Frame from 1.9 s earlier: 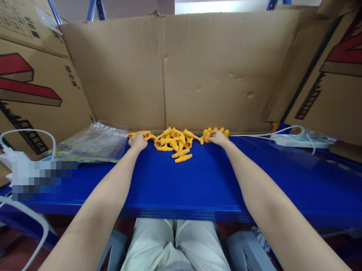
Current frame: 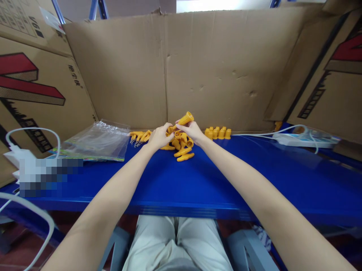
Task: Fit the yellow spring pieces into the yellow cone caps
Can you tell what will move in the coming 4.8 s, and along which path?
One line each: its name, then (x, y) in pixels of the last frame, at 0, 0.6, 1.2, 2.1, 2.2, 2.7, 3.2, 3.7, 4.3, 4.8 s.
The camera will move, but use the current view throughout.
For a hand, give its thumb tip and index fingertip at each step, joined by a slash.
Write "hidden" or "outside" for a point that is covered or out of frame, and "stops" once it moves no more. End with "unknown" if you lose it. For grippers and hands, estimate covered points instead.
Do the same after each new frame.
yellow T-handle spring piece: (172, 129) (172, 132) (170, 133) (151, 124) (150, 126) (147, 131) (146, 131) (146, 132) hidden hidden
yellow cone cap: (187, 118) (185, 133) (183, 133) (223, 125) (222, 130) (217, 134) stops
yellow T-handle spring piece: (198, 137) (198, 137) (198, 137) (198, 137) (198, 137) (198, 137) (193, 136) (190, 124) (168, 128) (169, 132)
yellow cone cap: (189, 134) (189, 134) (189, 134) (189, 134) (189, 134) (189, 134) (189, 134) (196, 130) (178, 133) (180, 132)
left hand: (173, 133)/(172, 126) (169, 135)/(170, 127) (170, 137)/(169, 131) (154, 134)/(154, 126) (153, 136)/(153, 128) (152, 136)/(153, 135) (147, 140)/(150, 135) (149, 138)/(147, 130) (167, 133)/(168, 126) (168, 135)/(166, 128)
right hand: (175, 124)/(176, 123) (180, 134)/(182, 134) (181, 135)/(181, 132) (218, 126)/(221, 127) (217, 131)/(219, 132) (215, 131)/(217, 131) (189, 137)/(188, 141) (194, 133)/(193, 127) (176, 135)/(173, 131) (181, 133)/(178, 130)

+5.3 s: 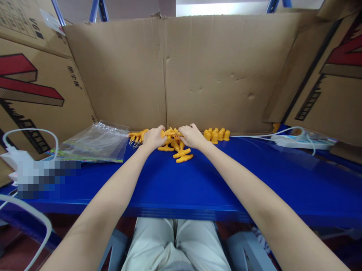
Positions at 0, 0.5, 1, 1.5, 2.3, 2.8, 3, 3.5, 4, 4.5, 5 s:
yellow T-handle spring piece: (166, 134) (145, 134) (146, 133) (147, 133) (149, 133) (151, 134) (152, 135) hidden hidden hidden hidden
yellow cone cap: (180, 133) (199, 124) (232, 131) (222, 136) stops
yellow T-handle spring piece: hidden hidden hidden (188, 137) (189, 138) (189, 137) (190, 137) (189, 134) (176, 129) (167, 126) (166, 125)
yellow cone cap: hidden hidden hidden hidden (178, 133) (178, 133) (178, 133) (178, 127) (167, 115) (163, 112) (180, 130)
left hand: (164, 136)/(163, 131) (146, 137)/(150, 134) (146, 142)/(150, 133) (149, 139)/(150, 134) (150, 137)/(152, 132) (152, 137)/(155, 133) (152, 137)/(155, 133) (156, 134)/(160, 131) (175, 130)/(178, 133) (169, 126)/(171, 128) (169, 130)/(170, 125)
right hand: (181, 136)/(179, 134) (196, 124)/(196, 122) (228, 130)/(231, 129) (221, 132)/(222, 134) (189, 143)/(185, 141) (186, 142)/(187, 135) (186, 141)/(187, 139) (192, 134)/(189, 133) (178, 131)/(176, 131) (173, 133)/(169, 130) (179, 132)/(179, 128)

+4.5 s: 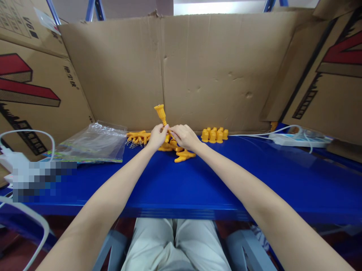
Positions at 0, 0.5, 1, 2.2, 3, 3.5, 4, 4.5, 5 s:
yellow T-handle spring piece: (166, 126) (165, 124) (165, 128) (164, 132) (162, 129) (162, 128) (161, 128) (157, 127) (141, 125)
yellow cone cap: (161, 111) (179, 130) (179, 129) (177, 132) (174, 131) (174, 131) (174, 131) (176, 130) (232, 119)
left hand: (167, 125)/(169, 128) (167, 130)/(168, 125) (166, 132)/(167, 127) (165, 135)/(165, 129) (160, 131)/(164, 128) (160, 131)/(163, 127) (160, 131)/(163, 128) (155, 131)/(158, 127) (146, 132)/(146, 126)
right hand: (171, 133)/(167, 130) (178, 131)/(177, 128) (183, 129)/(178, 127) (177, 134)/(176, 131) (172, 134)/(172, 129) (176, 132)/(172, 131) (175, 131)/(171, 128) (177, 132)/(175, 130) (229, 121)/(232, 115)

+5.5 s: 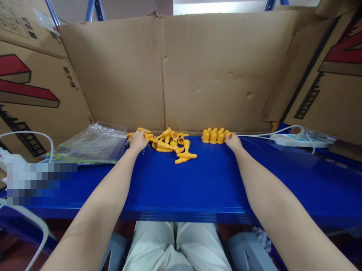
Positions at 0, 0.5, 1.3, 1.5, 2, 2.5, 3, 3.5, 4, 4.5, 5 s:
yellow T-handle spring piece: hidden hidden hidden hidden hidden (174, 145) (173, 145) (171, 136) (175, 131) (165, 130) (166, 135)
yellow cone cap: hidden hidden hidden hidden hidden hidden hidden (178, 136) (185, 126) (181, 126) (179, 135)
left hand: (144, 137)/(146, 132) (146, 137)/(148, 131) (148, 138)/(146, 130) (147, 140)/(147, 130) (150, 138)/(146, 129) (145, 136)/(141, 129) (140, 135)/(135, 130) (143, 138)/(138, 129) (148, 134)/(147, 126) (166, 135)/(167, 128) (166, 139)/(166, 132)
right hand: (226, 136)/(226, 134) (227, 135)/(228, 135) (226, 135)/(228, 137) (226, 136)/(229, 137) (231, 127)/(232, 126) (178, 135)/(178, 135) (171, 150)/(172, 148) (176, 143)/(176, 140) (175, 125)/(178, 128) (170, 125)/(173, 125) (179, 138)/(176, 134)

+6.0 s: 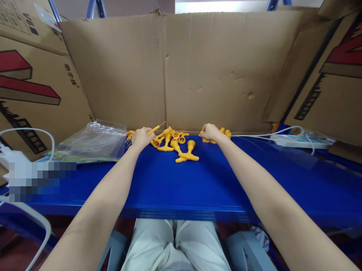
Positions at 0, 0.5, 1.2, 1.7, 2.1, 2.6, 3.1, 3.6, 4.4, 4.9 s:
yellow T-handle spring piece: (150, 132) (141, 126) (138, 127) (136, 130) (137, 130) (137, 134) hidden hidden hidden hidden
yellow cone cap: (204, 131) (206, 138) (207, 138) (207, 138) (207, 138) (207, 138) hidden hidden hidden hidden
yellow T-handle spring piece: (189, 156) (189, 156) (189, 156) (187, 156) (187, 156) (187, 156) (182, 135) (173, 136) stops
yellow cone cap: (191, 145) (191, 145) (191, 145) (188, 144) (188, 145) (188, 146) (194, 135) (187, 134) stops
left hand: (152, 133)/(151, 130) (143, 131)/(145, 126) (141, 136)/(142, 127) (142, 135)/(137, 127) (139, 134)/(138, 128) (138, 137)/(141, 134) (155, 126)/(156, 119) (172, 138)/(173, 131) (174, 138)/(172, 131) (173, 139)/(171, 132)
right hand: (200, 136)/(201, 135) (208, 143)/(206, 138) (193, 143)/(191, 142) (193, 149)/(189, 147) (193, 149)/(188, 142) (190, 147)/(182, 146) (190, 138)/(189, 135) (185, 136)/(185, 133) (189, 132)/(186, 133) (186, 137)/(185, 134)

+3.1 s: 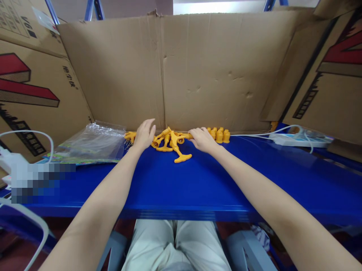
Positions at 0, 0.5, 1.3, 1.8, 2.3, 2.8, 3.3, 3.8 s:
yellow T-handle spring piece: (181, 135) (172, 136) (172, 135) (172, 136) (172, 135) (170, 137) (163, 132) (135, 122)
yellow cone cap: (191, 135) (184, 135) (185, 133) (184, 135) (185, 133) (184, 138) (193, 133) (194, 134)
left hand: (154, 126)/(155, 119) (171, 138)/(172, 131) (173, 138)/(172, 131) (172, 139)/(170, 133) (174, 139)/(171, 133) (172, 141)/(169, 137) (162, 135)/(163, 132) (135, 127)/(139, 121)
right hand: (190, 138)/(189, 135) (184, 136)/(184, 134) (188, 133)/(185, 133) (185, 137)/(184, 134) (188, 131)/(186, 131) (184, 141)/(184, 139) (195, 135)/(194, 132) (194, 136)/(195, 133)

